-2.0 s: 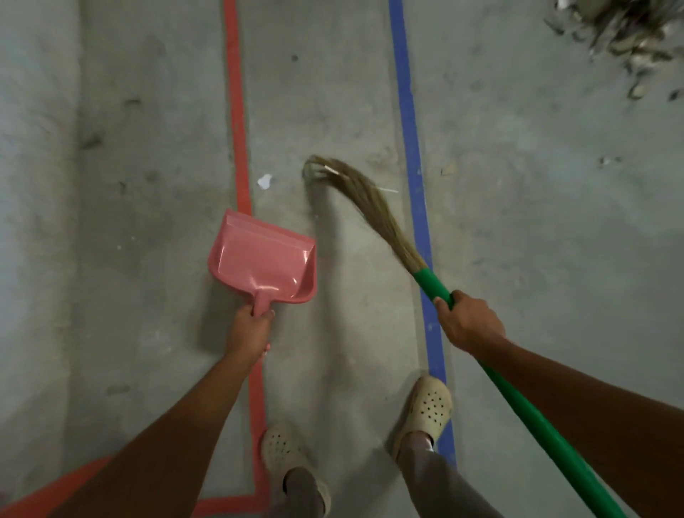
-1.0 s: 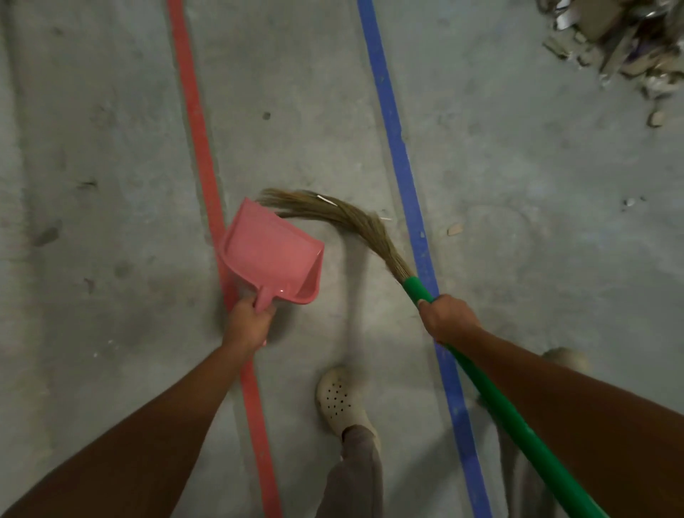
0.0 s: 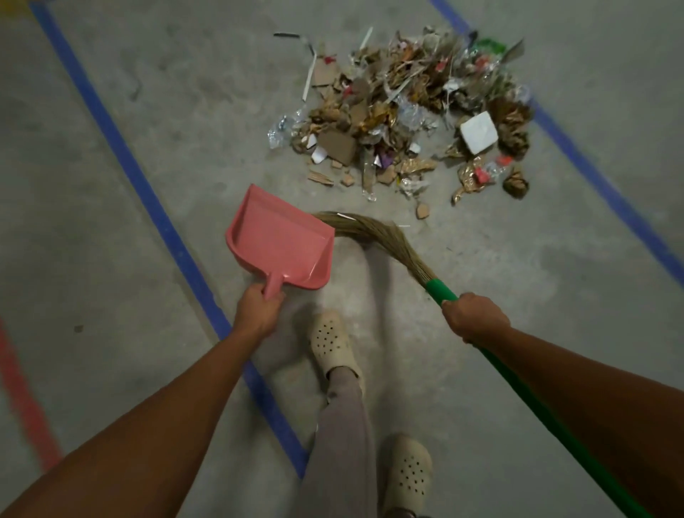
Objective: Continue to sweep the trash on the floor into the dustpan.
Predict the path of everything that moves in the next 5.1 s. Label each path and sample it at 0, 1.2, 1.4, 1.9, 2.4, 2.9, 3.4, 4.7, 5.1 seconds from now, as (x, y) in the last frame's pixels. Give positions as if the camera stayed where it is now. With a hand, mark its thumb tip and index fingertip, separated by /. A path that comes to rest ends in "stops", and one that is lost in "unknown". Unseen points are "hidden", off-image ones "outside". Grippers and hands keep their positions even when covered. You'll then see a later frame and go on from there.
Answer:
pink plastic dustpan: (281, 241) (387, 118) (388, 101) (414, 81) (413, 107) (401, 127) (426, 133) (411, 169) (419, 142)
grass broom with green handle: (439, 292) (518, 191) (528, 186) (552, 183) (558, 187) (605, 183) (568, 208) (575, 208) (570, 234)
white square container: (479, 132) (479, 132) (479, 132) (479, 132) (479, 132) (479, 132) (479, 132) (496, 113) (485, 128)
heap of paper and plastic scraps: (401, 112) (401, 112) (401, 112) (401, 112) (401, 112) (401, 112) (401, 112) (443, 83) (455, 76)
left hand: (281, 294)/(276, 300) (386, 131)/(370, 157) (392, 131)/(370, 142) (398, 128)/(383, 134) (413, 136)/(392, 153) (402, 159)/(387, 165) (419, 172)/(406, 178) (407, 183)/(413, 184) (413, 171)/(416, 186)
right hand: (446, 302)/(461, 315) (534, 196)/(541, 195) (545, 193)/(550, 188) (576, 191)/(577, 186) (583, 194)/(583, 188) (620, 194)/(625, 199) (581, 215)/(589, 226) (586, 217)/(588, 232) (584, 239)/(590, 256)

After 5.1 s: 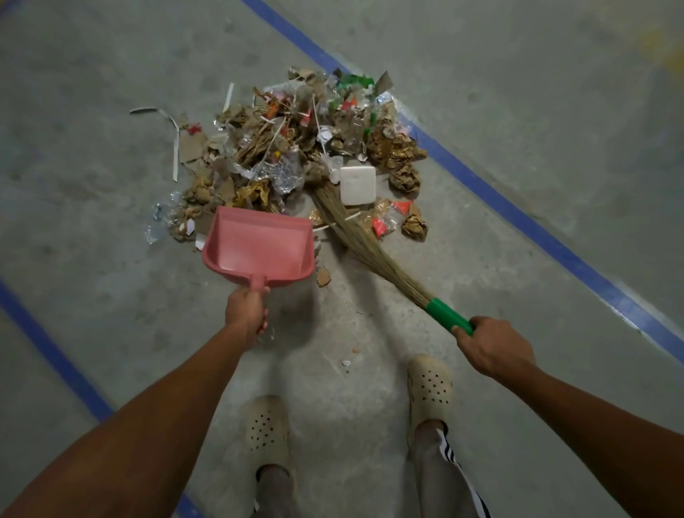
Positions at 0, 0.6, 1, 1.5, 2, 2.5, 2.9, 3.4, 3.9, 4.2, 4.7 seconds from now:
pink plastic dustpan: (260, 248) (288, 249) (292, 249) (290, 250) (300, 251) (295, 246) (297, 245) (303, 254) (304, 254) (289, 255) (256, 244)
grass broom with green handle: (445, 315) (453, 316) (468, 309) (463, 313) (460, 313) (461, 311) (463, 306) (461, 310) (475, 303) (481, 296) (431, 329)
white square container: (358, 185) (359, 182) (372, 158) (373, 164) (373, 164) (373, 164) (373, 164) (373, 164) (370, 152) (404, 111) (409, 121)
left hand: (262, 280)/(267, 298) (301, 283)/(296, 296) (307, 285)/(298, 294) (302, 294)/(299, 301) (310, 293)/(307, 298) (303, 288)/(302, 294) (309, 291)/(306, 295) (313, 302)/(310, 307) (314, 299)/(312, 305) (298, 295)/(299, 304) (264, 298)/(262, 307)
right hand: (456, 323)/(468, 336) (463, 325)/(474, 338) (478, 322)/(486, 334) (474, 325)/(482, 334) (468, 325)/(478, 334) (471, 323)/(481, 333) (472, 319)/(482, 330) (472, 322)/(480, 330) (487, 317)/(494, 327) (489, 313)/(496, 321) (437, 349)/(448, 353)

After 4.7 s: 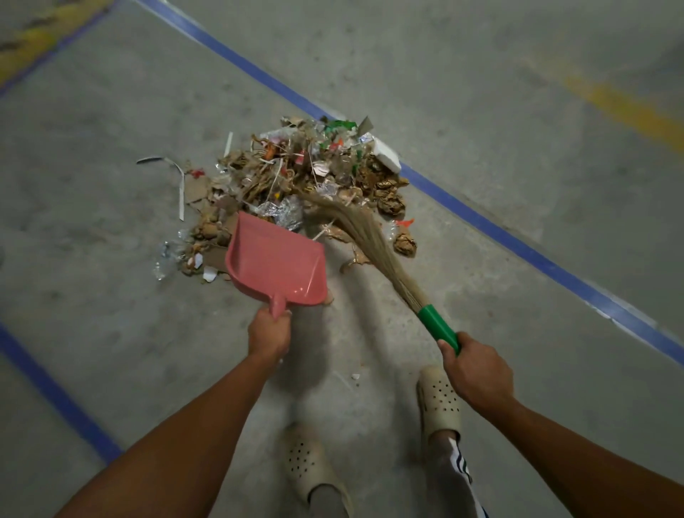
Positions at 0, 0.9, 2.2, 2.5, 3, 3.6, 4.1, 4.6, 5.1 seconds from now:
pink plastic dustpan: (276, 263) (284, 298) (284, 264) (296, 283) (301, 273) (301, 257) (317, 265) (321, 261) (310, 230)
grass broom with green handle: (434, 323) (389, 357) (442, 329) (449, 323) (454, 331) (460, 332) (479, 322) (491, 310) (447, 305)
heap of paper and plastic scraps: (294, 187) (295, 197) (299, 187) (310, 190) (309, 190) (311, 186) (318, 194) (316, 187) (309, 181)
left hand: (285, 310)/(283, 318) (285, 346)/(281, 355) (292, 306)/(284, 314) (316, 323)/(305, 335) (327, 323)/(317, 333) (321, 312)/(313, 321) (333, 307)/(321, 316) (331, 303)/(320, 310) (325, 277)/(314, 286)
right hand: (442, 338)/(452, 342) (397, 366)/(408, 374) (454, 334)/(464, 334) (459, 329)/(469, 335) (463, 337)/(472, 348) (469, 340)/(477, 345) (488, 332)/(494, 338) (501, 322)/(508, 322) (456, 310)/(465, 319)

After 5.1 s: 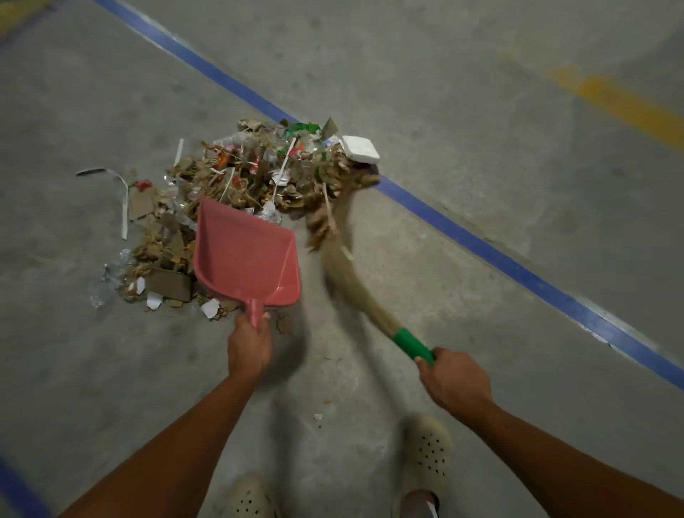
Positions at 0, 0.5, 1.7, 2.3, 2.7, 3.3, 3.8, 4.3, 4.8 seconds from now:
pink plastic dustpan: (247, 256) (180, 279) (103, 476) (167, 488) (85, 471) (105, 308) (245, 230) (213, 260) (158, 307)
grass broom with green handle: (410, 345) (401, 353) (372, 508) outside (244, 515) (329, 344) (402, 224) (379, 268) (368, 271)
white square container: (360, 148) (360, 148) (360, 148) (360, 148) (360, 148) (360, 148) (353, 145) (261, 190) (226, 194)
heap of paper and plastic scraps: (246, 198) (231, 192) (176, 281) (174, 309) (134, 300) (170, 217) (234, 185) (195, 188) (156, 198)
left hand: (263, 314)/(254, 323) (208, 340)/(207, 354) outside outside outside (119, 368)/(125, 396) (248, 268)/(249, 288) (218, 302)/(219, 330) (164, 363)/(168, 391)
right hand: (420, 352)/(432, 362) (402, 364)/(411, 386) outside outside outside (330, 365)/(343, 383) (409, 228)/(421, 247) (389, 274)/(405, 282) (379, 281)/(402, 291)

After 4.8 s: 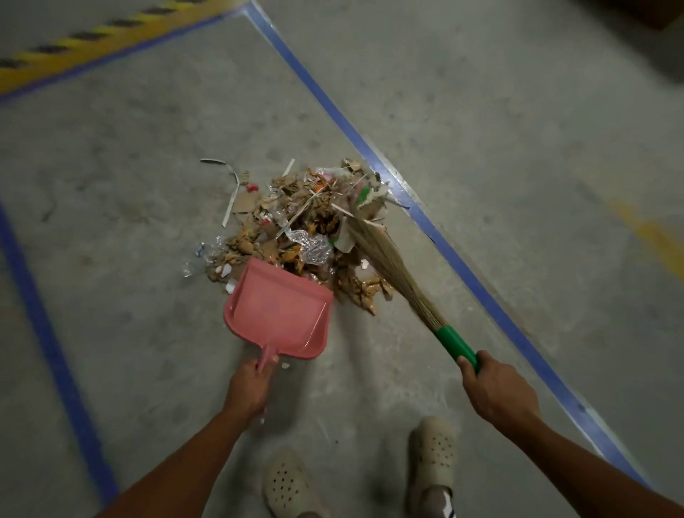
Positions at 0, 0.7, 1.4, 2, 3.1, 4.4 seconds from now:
pink plastic dustpan: (279, 311) (303, 318) (320, 306) (302, 327) (326, 308) (273, 288)
grass broom with green handle: (452, 343) (486, 317) (483, 320) (476, 274) (406, 329) (362, 308)
white square container: (345, 237) (370, 242) (385, 247) (385, 247) (329, 287) (268, 275)
heap of paper and plastic scraps: (305, 230) (329, 231) (332, 233) (319, 234) (305, 241) (279, 236)
left hand: (273, 356)/(270, 379) (304, 351)/(296, 374) (318, 341)/(311, 362) (302, 379)/(295, 380) (319, 345)/(316, 346) (264, 325)/(264, 330)
right hand: (461, 355)/(473, 367) (503, 319)/(515, 326) (494, 329)/(503, 346) (484, 280)/(494, 296) (414, 333)/(424, 340) (367, 312)/(379, 325)

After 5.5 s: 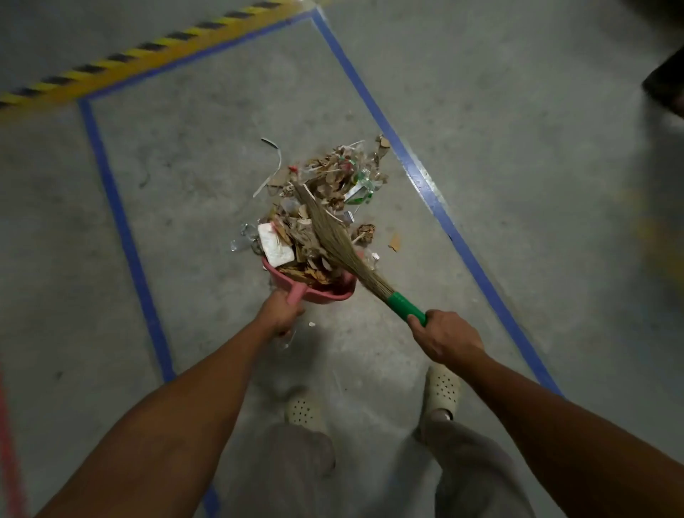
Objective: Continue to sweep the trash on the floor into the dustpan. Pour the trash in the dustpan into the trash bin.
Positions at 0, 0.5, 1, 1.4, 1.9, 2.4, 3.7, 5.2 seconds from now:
pink plastic dustpan: (309, 269) (249, 257) (217, 283) (173, 414) outside hidden hidden hidden
grass broom with green handle: (403, 307) (392, 339) (426, 350) (448, 403) outside hidden hidden hidden
white square container: (276, 245) (186, 222) (124, 262) (35, 456) outside hidden hidden hidden
heap of paper and plastic scraps: (308, 244) (241, 217) (193, 249) (120, 398) outside hidden hidden hidden
left hand: (300, 310)/(297, 307) (239, 312)/(235, 327) (233, 362)/(230, 385) outside outside unknown
right hand: (408, 311)/(423, 326) (400, 357)/(423, 382) (442, 372)/(470, 390) (479, 435)/(500, 415) outside unknown

